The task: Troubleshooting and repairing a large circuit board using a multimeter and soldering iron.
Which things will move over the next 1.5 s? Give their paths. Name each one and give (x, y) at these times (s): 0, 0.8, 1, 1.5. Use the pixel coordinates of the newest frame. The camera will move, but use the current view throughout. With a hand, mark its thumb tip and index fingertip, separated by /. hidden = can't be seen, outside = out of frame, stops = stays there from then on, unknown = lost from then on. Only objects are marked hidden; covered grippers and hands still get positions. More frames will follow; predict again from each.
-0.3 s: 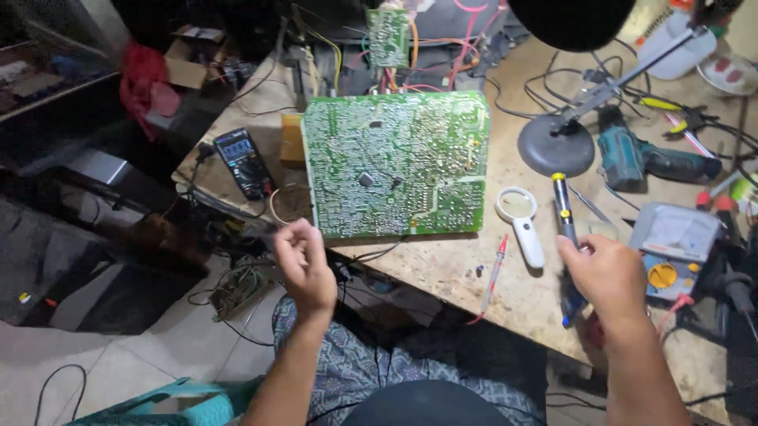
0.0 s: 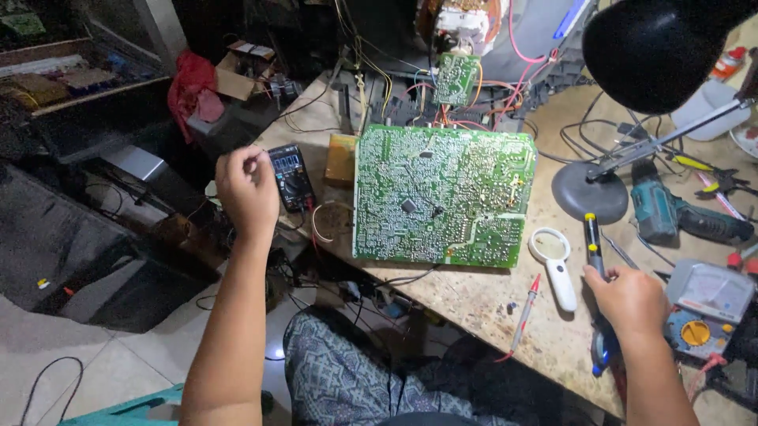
black and yellow desoldering pump: (593, 252) (617, 257) (522, 277) (428, 258)
left hand: (261, 157)/(260, 150) (339, 117)/(321, 109) (525, 291)/(528, 267) (439, 267)/(442, 262)
right hand: (588, 270)/(601, 290) (602, 292)/(611, 295) (517, 320)/(524, 310) outside

